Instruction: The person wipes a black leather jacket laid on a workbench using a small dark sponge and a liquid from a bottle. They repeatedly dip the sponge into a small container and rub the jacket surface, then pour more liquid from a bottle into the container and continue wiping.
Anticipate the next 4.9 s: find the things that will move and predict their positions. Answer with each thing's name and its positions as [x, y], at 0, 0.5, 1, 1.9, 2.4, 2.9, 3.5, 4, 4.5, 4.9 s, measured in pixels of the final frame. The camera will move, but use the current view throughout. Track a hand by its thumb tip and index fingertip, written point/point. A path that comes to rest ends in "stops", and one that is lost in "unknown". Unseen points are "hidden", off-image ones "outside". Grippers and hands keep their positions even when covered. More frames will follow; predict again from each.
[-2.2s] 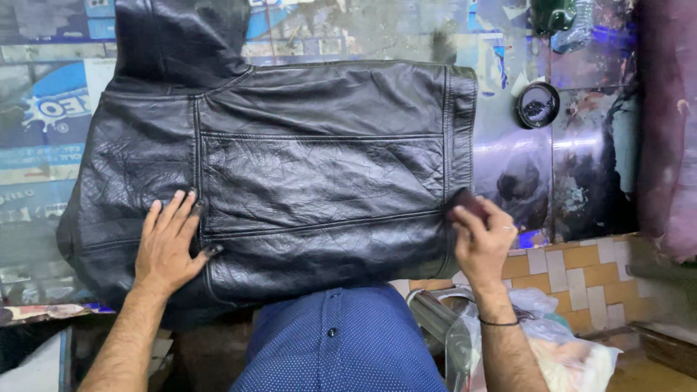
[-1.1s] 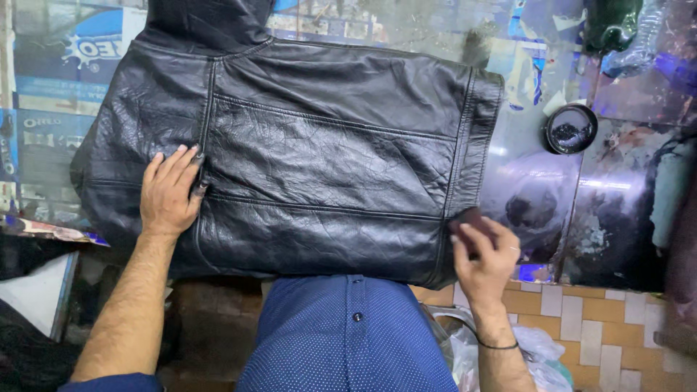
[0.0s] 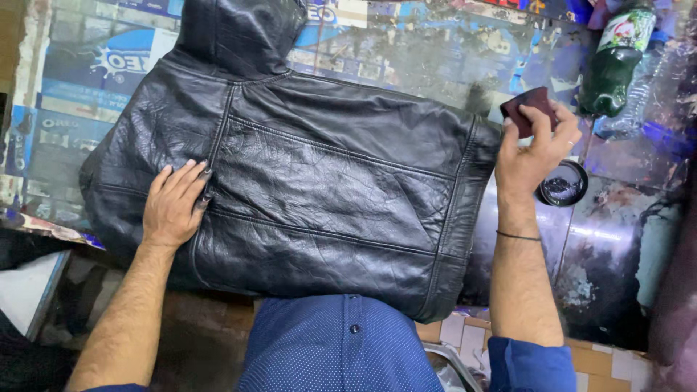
black leather jacket: [294, 180] [294, 180] [294, 180] [314, 191] [314, 152] [305, 138] [303, 119] [296, 124] stops
small dark maroon sponge: [528, 111] [568, 255] [534, 263] stops
green plastic bottle of dark liquid: [617, 60] [617, 60] [617, 60] [617, 60] [617, 60] [617, 60] [617, 60] [617, 60] outside [636, 255]
green bottle cap: hidden outside outside outside outside outside outside outside outside [665, 253]
left hand: [206, 198]/[206, 173] [210, 192]/[208, 165] [228, 90]/[194, 45] [238, 6]/outside unknown
right hand: [501, 129]/[510, 116] [540, 246]/[582, 250] [460, 291]/[496, 281] [466, 248]/[497, 236] [489, 300]/[510, 293] [464, 300]/[483, 299] [463, 272]/[492, 280] [550, 58]/[630, 21] [632, 69]/outside [580, 250]/[624, 235]

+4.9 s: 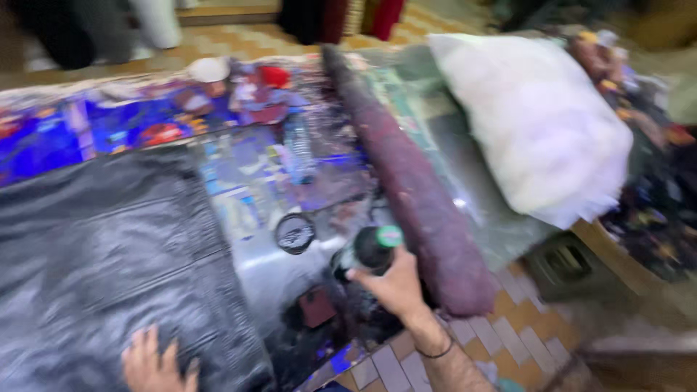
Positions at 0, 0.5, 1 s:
green plastic bottle of dark liquid: [365, 254] [375, 309] [355, 342]
green bottle cap: [389, 236] [383, 290] [356, 318]
left hand: [192, 350]/[171, 324] [246, 317]/[239, 288] [339, 348]/[348, 332]
right hand: [353, 267]/[373, 236] [359, 334]/[375, 283] [362, 369]/[354, 309]

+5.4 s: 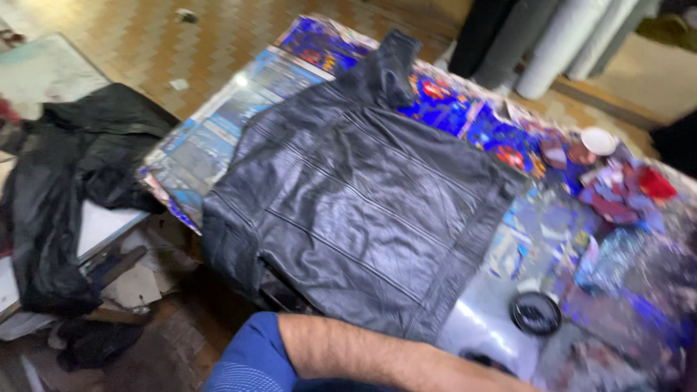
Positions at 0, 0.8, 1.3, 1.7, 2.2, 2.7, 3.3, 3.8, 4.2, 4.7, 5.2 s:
green plastic bottle of dark liquid: hidden outside [585, 380] [586, 376] [590, 374] [591, 369] [597, 367] [598, 372] outside outside outside
green bottle cap: hidden [449, 321] [433, 328] [436, 329] [439, 330] [439, 330] [437, 330] [437, 329] [447, 326] [550, 390] [456, 382]
left hand: outside [446, 326]/[456, 314] [427, 325]/[437, 322] [431, 327]/[443, 322] [432, 328]/[444, 323] [433, 327]/[446, 325] [431, 327]/[444, 324] [432, 327]/[444, 323] [444, 325]/[454, 322] outside/[554, 379] [434, 379]/[461, 367]
right hand: [459, 384]/[511, 357] outside outside/[600, 360] outside/[602, 357] outside/[605, 355] outside/[606, 352] outside/[611, 350] [571, 386]/[613, 352] [573, 391]/[607, 359] outside outside

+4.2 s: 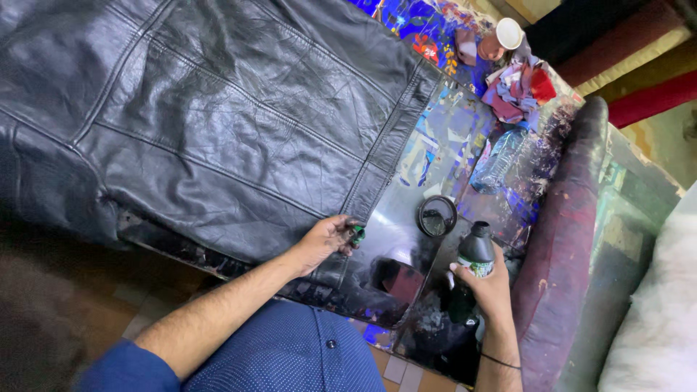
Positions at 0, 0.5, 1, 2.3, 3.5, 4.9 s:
green plastic bottle of dark liquid: [474, 265] [453, 318] [404, 314] [381, 317] [398, 352] [381, 325]
green bottle cap: [356, 233] [465, 281] [385, 287] hidden hidden [350, 302]
left hand: [354, 233]/[362, 228] [426, 289]/[446, 268] [347, 284]/[370, 268] [304, 258]/[314, 257] [307, 278]/[317, 270] [319, 276]/[329, 272]
right hand: [453, 267]/[478, 239] [415, 328]/[448, 287] [365, 320]/[404, 289] [348, 314]/[352, 289] [350, 353]/[349, 317] [350, 319]/[363, 295]

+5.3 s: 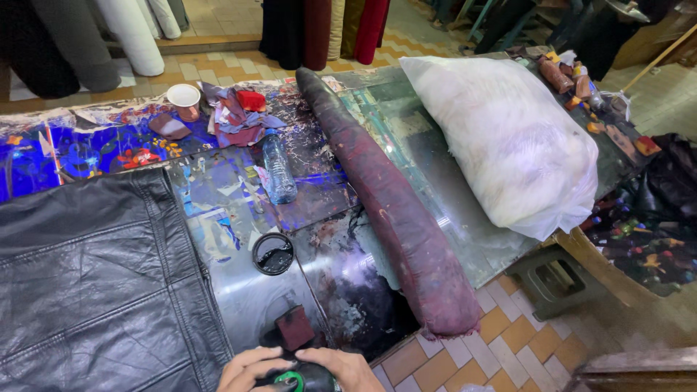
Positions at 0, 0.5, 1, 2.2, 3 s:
small dark maroon sponge: [294, 327] [294, 327] [294, 327] [294, 327] [306, 268]
green plastic bottle of dark liquid: [305, 380] [309, 391] [382, 264] [318, 170] [318, 170]
green bottle cap: [289, 381] [293, 391] [382, 227] [299, 137] [299, 137]
left hand: [285, 382]/[283, 361] outside/[271, 383] [244, 383]/[229, 341] [247, 370]/[233, 338] [250, 356]/[232, 327]
right hand: [313, 384]/[305, 355] outside/[302, 361] [367, 282]/[386, 231] [321, 305]/[324, 269] [322, 261]/[321, 240]

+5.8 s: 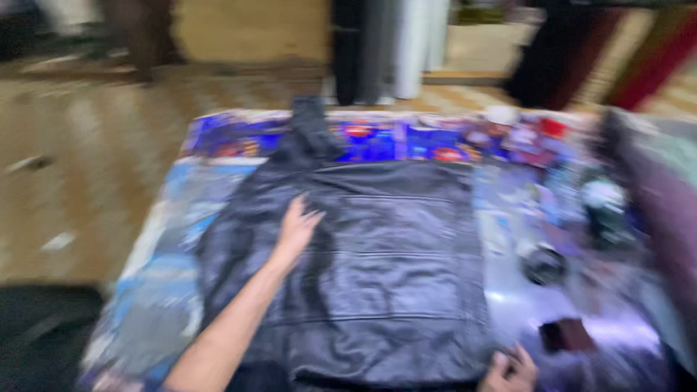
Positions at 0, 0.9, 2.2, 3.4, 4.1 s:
black leather jacket: [348, 256] [334, 251] [340, 253] [341, 229] [336, 234]
left hand: [321, 212]/[307, 188] [465, 319]/[474, 286] [335, 222]/[333, 205] [309, 144]/[311, 133] [463, 335]/[455, 290]
right hand: [510, 351]/[528, 343] [503, 366]/[514, 358] [502, 386]/[533, 370] [487, 383]/outside [483, 377]/[504, 376]

